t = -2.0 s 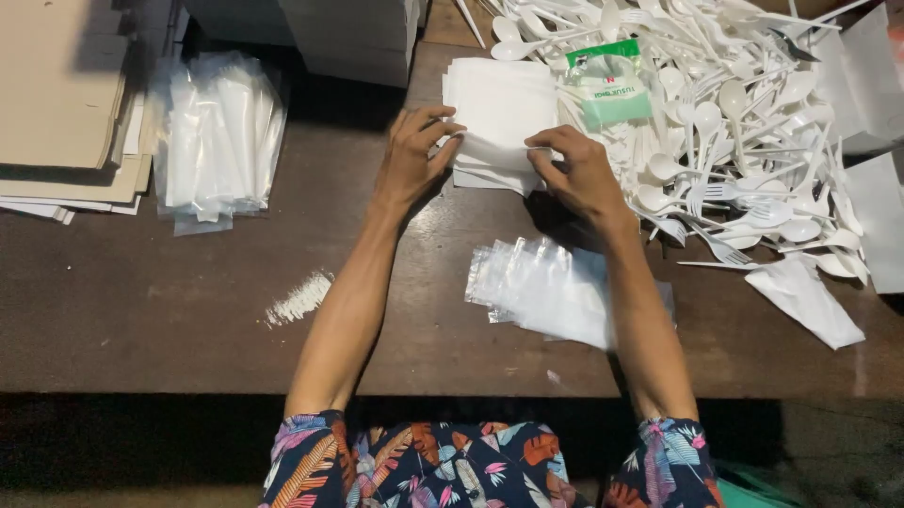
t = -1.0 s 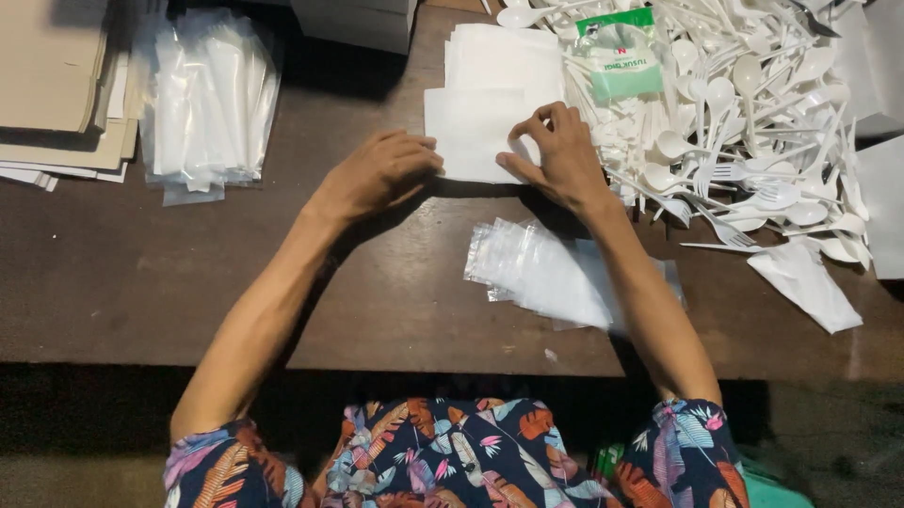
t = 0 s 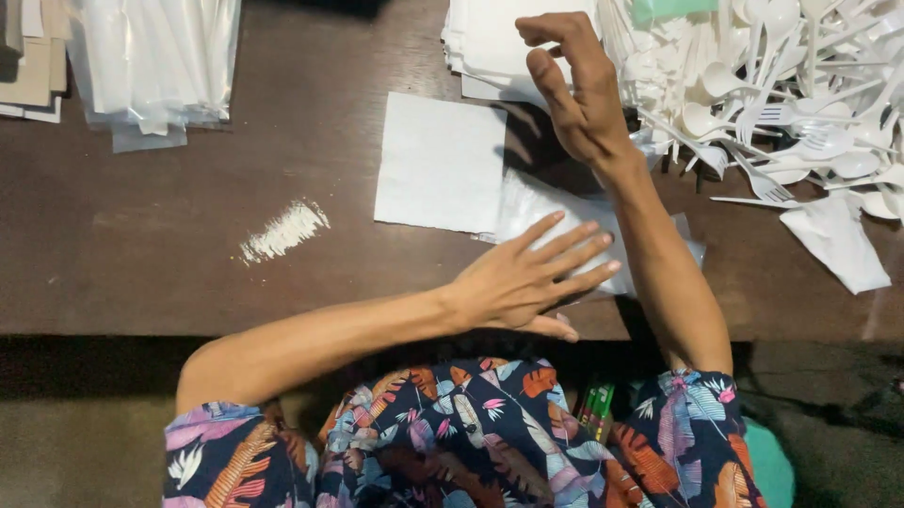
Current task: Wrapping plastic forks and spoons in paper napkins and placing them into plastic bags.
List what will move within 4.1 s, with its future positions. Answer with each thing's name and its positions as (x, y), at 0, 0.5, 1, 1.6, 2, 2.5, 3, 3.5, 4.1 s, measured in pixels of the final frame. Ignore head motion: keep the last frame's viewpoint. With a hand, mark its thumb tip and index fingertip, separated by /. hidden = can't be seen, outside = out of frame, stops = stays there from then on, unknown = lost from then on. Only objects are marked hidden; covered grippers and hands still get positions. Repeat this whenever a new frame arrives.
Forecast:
white paper napkin: (441, 162) (441, 162) (441, 162) (441, 162) (468, 171) (526, 190) (530, 205) (516, 178) (516, 178)
stack of clear plastic bags: (586, 237) (622, 247) (611, 256) (657, 236) (683, 247) (697, 252) stops
white plastic fork: hidden hidden hidden hidden hidden hidden hidden (782, 112) (882, 96)
left hand: (577, 345)/(619, 266) (570, 247)/(583, 206) (546, 248)/(548, 191) (594, 224)/(614, 151) (476, 204)/(480, 159) (542, 214)/(542, 173) (590, 204)/(584, 142) (720, 77)/(742, 60) (798, 6)/outside
right hand: (539, 54)/(520, 29) (590, 175)/(576, 118) (590, 250)/(600, 193) (658, 240)/(666, 232) (697, 249)/(715, 199) (804, 113)/(799, 71) (762, 128)/(763, 96) (761, 128)/(766, 94) (888, 134)/(887, 34)

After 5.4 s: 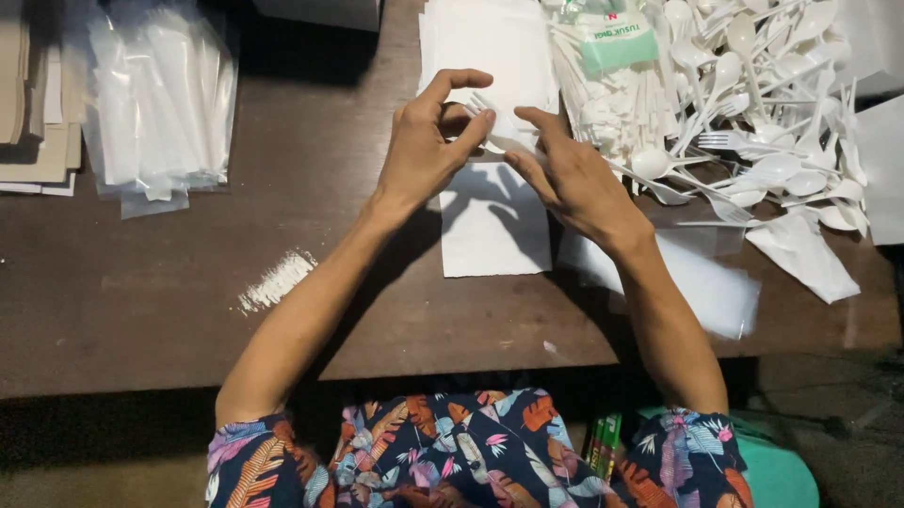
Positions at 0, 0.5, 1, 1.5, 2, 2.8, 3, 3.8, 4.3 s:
white paper napkin: (494, 220) (494, 220) (494, 220) (452, 237) (451, 236) (450, 236) (449, 235) (462, 232) (460, 233)
white plastic fork: (494, 124) (474, 165) (470, 202) (439, 215) (435, 210) (439, 208) (436, 209) (450, 226) (450, 224)
white plastic spoon: (492, 131) (470, 169) (466, 203) (433, 213) (431, 208) (434, 204) (432, 206) (450, 226) (450, 224)
left hand: (493, 116)/(492, 88) (463, 166)/(464, 133) (455, 252)/(445, 151) (430, 264)/(409, 164) (427, 264)/(406, 160) (428, 261)/(401, 159) (429, 260)/(400, 157) (438, 218)/(437, 216) (433, 211)/(433, 211)
right hand: (510, 160)/(516, 113) (513, 199)/(498, 175) (495, 216)/(495, 211) (459, 229)/(464, 220) (456, 229)/(465, 220) (453, 227)/(464, 220) (455, 229)/(466, 221) (491, 183)/(496, 173) (488, 188)/(485, 156)

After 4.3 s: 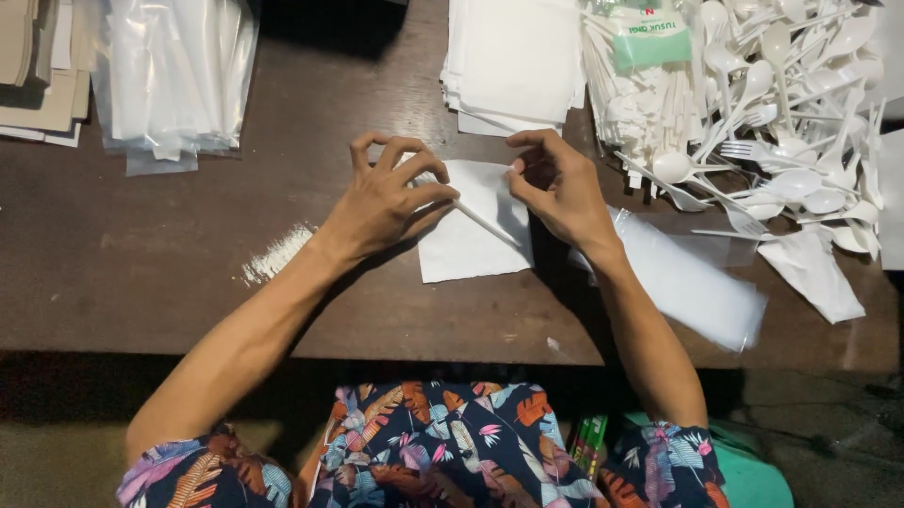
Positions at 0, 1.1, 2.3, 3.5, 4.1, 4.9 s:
white paper napkin: (475, 222) (469, 231) (462, 180) (467, 180) (469, 175) (502, 151)
white plastic fork: (466, 212) hidden (459, 137) (460, 135) (453, 132) (491, 101)
white plastic spoon: (466, 212) hidden (457, 130) (459, 128) (452, 126) (488, 95)
left hand: (451, 197)/(451, 197) (444, 197)/(441, 201) (479, 210)/(436, 112) (493, 195)/(484, 174) (497, 193)/(489, 156) (479, 169)/(494, 156)
right hand: (509, 178)/(509, 144) (482, 218)/(489, 207) (477, 196)/(491, 182) (489, 199)/(491, 181) (485, 198)/(489, 180) (509, 177)/(512, 162)

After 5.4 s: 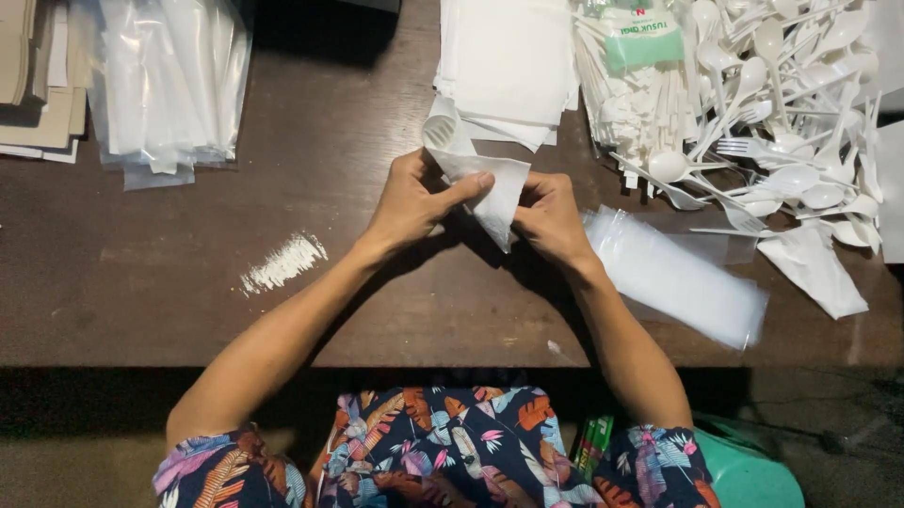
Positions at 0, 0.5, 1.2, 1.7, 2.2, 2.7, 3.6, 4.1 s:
white paper napkin: (480, 176) (458, 152) (461, 155) (462, 156) (458, 169) (462, 169) (449, 202) (439, 204)
white plastic fork: (441, 133) (405, 117) (410, 119) (411, 123) (435, 139) (448, 125) hidden hidden
white plastic spoon: (436, 128) (399, 112) (404, 115) (407, 119) (429, 134) (446, 118) hidden hidden
left hand: (489, 183)/(470, 174) (467, 153)/(450, 146) (471, 159)/(458, 151) (473, 166)/(459, 159) (484, 177)/(457, 158) (489, 187)/(463, 148) (461, 193)/(424, 129) (451, 201)/(422, 117)
right hand: (471, 203)/(481, 193) (469, 202)/(479, 171) (491, 168)/(495, 169) (481, 191)/(494, 173) (472, 193)/(475, 163) (473, 196)/(474, 168) (450, 214)/(461, 200) (460, 204)/(469, 189)

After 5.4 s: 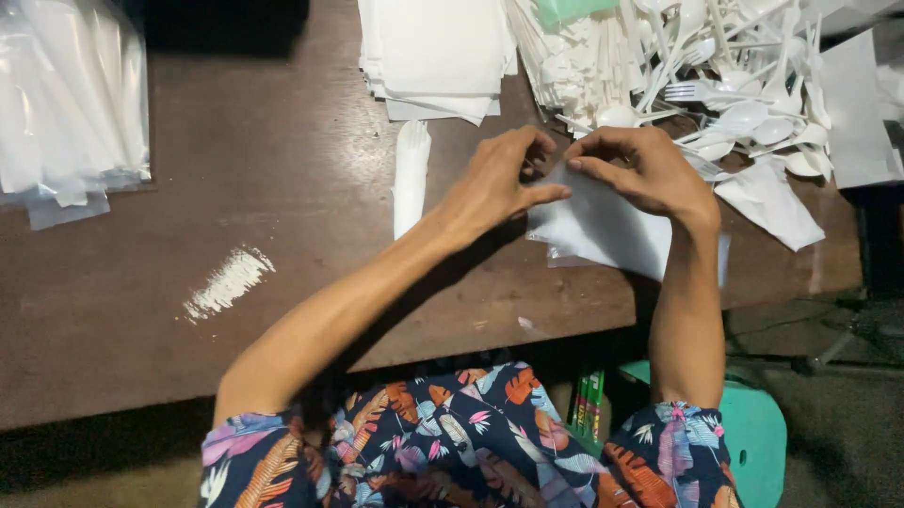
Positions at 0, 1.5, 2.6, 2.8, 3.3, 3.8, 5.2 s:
clear plastic bag: (593, 205) (462, 115) (459, 137) (445, 140) (446, 130) (434, 128) (400, 117)
left hand: (572, 202)/(549, 157) (445, 108)/(460, 98) (448, 138)/(432, 122) (444, 119)/(444, 116) (436, 129)/(429, 119) (425, 127)/(413, 107) (398, 157)/(395, 89)
right hand: (571, 168)/(566, 155) (506, 100)/(501, 75) (491, 131)/(503, 63) (485, 118)/(494, 85) (505, 116)/(500, 100) (478, 116)/(486, 106) (467, 128)/(468, 108)

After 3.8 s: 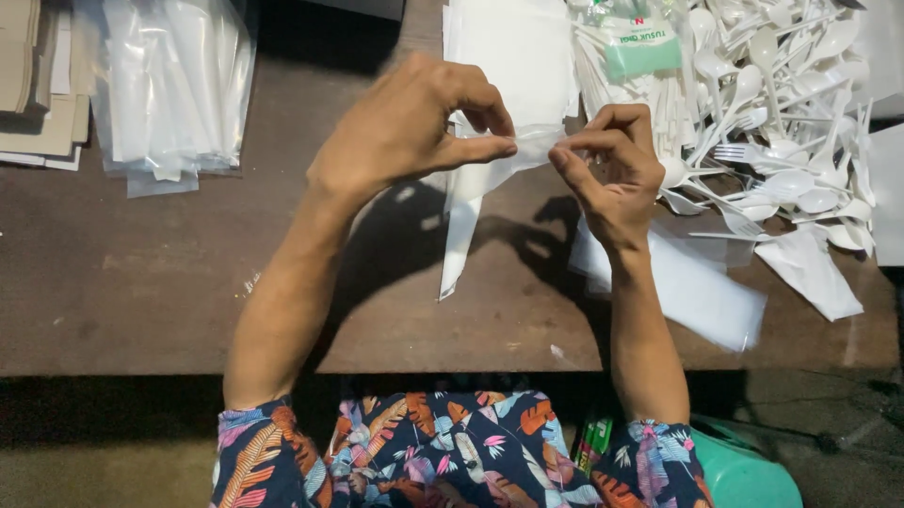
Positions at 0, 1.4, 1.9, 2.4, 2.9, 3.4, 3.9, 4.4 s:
white paper napkin: (460, 226) (460, 226) (458, 233) (466, 230) (484, 231) (494, 230) (596, 144) (550, 145)
clear plastic bag: (516, 155) (486, 142) (438, 114) (439, 112) (446, 116) (451, 117) (452, 121) (466, 140)
left hand: (512, 153)/(502, 134) (487, 176)/(493, 116) (449, 144)/(449, 77) (444, 144)/(451, 77) (452, 149)/(456, 83) (455, 153)/(459, 83) (455, 152)/(461, 86) (470, 168)/(477, 104)
right hand: (556, 150)/(564, 142) (539, 160)/(543, 142) (495, 210)/(437, 203) (475, 219)/(453, 221) (499, 229)/(472, 221) (515, 233)/(497, 222) (640, 158)/(626, 130) (625, 166)/(599, 130)

